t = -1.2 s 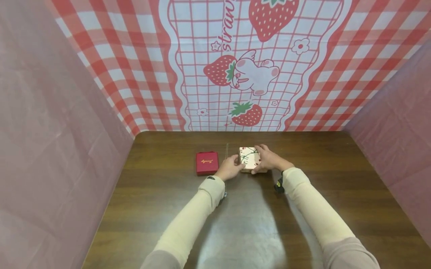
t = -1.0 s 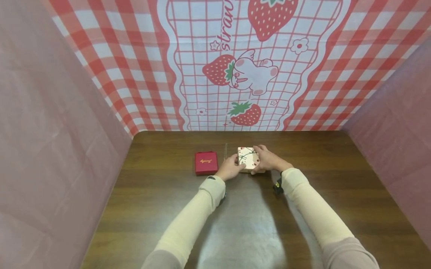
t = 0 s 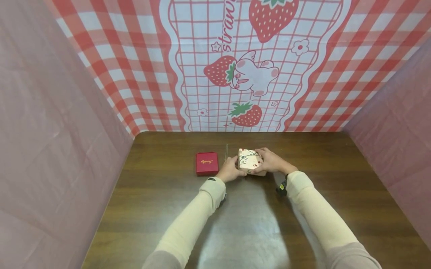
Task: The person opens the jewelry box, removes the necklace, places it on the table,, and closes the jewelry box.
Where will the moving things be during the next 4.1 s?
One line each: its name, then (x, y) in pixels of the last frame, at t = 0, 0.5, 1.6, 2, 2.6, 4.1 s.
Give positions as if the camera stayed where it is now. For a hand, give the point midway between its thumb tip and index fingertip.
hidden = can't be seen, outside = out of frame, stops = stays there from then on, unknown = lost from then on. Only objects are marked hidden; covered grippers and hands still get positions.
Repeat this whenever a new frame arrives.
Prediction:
cream floral box lid: (251, 159) (251, 159) (249, 158) (251, 156) (252, 153) (273, 150)
cream jewelry box base: (254, 172) (255, 171) (252, 170) (251, 169) (250, 167) (249, 162)
right hand: (257, 160) (257, 160) (256, 158) (257, 156) (259, 153) (278, 150)

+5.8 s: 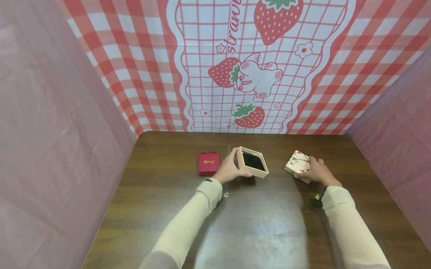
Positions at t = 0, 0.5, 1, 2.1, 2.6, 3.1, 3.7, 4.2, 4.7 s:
right hand: (305, 166) (304, 162) (292, 155) (268, 157) (264, 161) (262, 162) (264, 163) (263, 165) (264, 167)

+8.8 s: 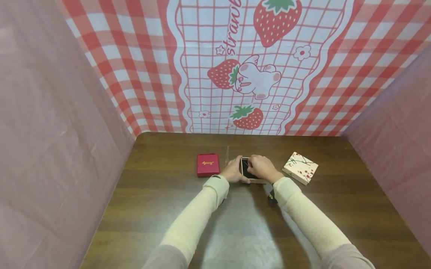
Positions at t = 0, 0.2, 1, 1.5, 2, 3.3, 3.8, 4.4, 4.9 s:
black velvet insert pad: (247, 170) (247, 170) (247, 170) (247, 170) (247, 170) (247, 170) (247, 170) (247, 170) (256, 167)
thin gold chain necklace: (246, 164) (247, 165) (251, 166) (250, 167) (250, 165) (257, 152) (257, 147) stops
right hand: (254, 168) (255, 168) (258, 168) (258, 169) (256, 166) (259, 143) (264, 135) stops

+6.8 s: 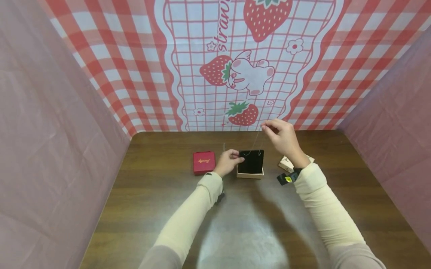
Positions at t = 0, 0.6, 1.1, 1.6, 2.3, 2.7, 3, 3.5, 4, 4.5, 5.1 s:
black velvet insert pad: (251, 162) (250, 162) (250, 167) (254, 181) (250, 175) (246, 167) (242, 166) (240, 166) (235, 165) (234, 162) (238, 162)
thin gold chain necklace: (257, 140) (259, 137) (260, 139) (262, 143) (272, 140) (268, 136) (272, 135) (277, 133) (296, 127) (273, 137) (282, 131)
left hand: (246, 156) (243, 155) (245, 159) (249, 169) (245, 165) (239, 159) (237, 158) (234, 157) (230, 155) (229, 152) (233, 152)
right hand: (265, 126) (271, 122) (269, 121) (268, 117) (283, 111) (286, 109) (290, 108) (295, 105) (302, 103) (293, 110) (289, 115)

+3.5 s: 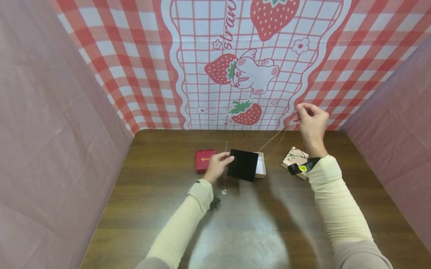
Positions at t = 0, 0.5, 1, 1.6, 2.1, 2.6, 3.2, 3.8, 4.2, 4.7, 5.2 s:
thin gold chain necklace: (281, 132) (301, 127) (277, 136) (286, 131) (280, 137) (286, 140) (281, 140) (277, 150) (277, 150) (276, 152) (276, 156)
right hand: (300, 105) (307, 103) (297, 109) (293, 114) (290, 123) (296, 124) (290, 130) (283, 152) (279, 159) (276, 165) (276, 172)

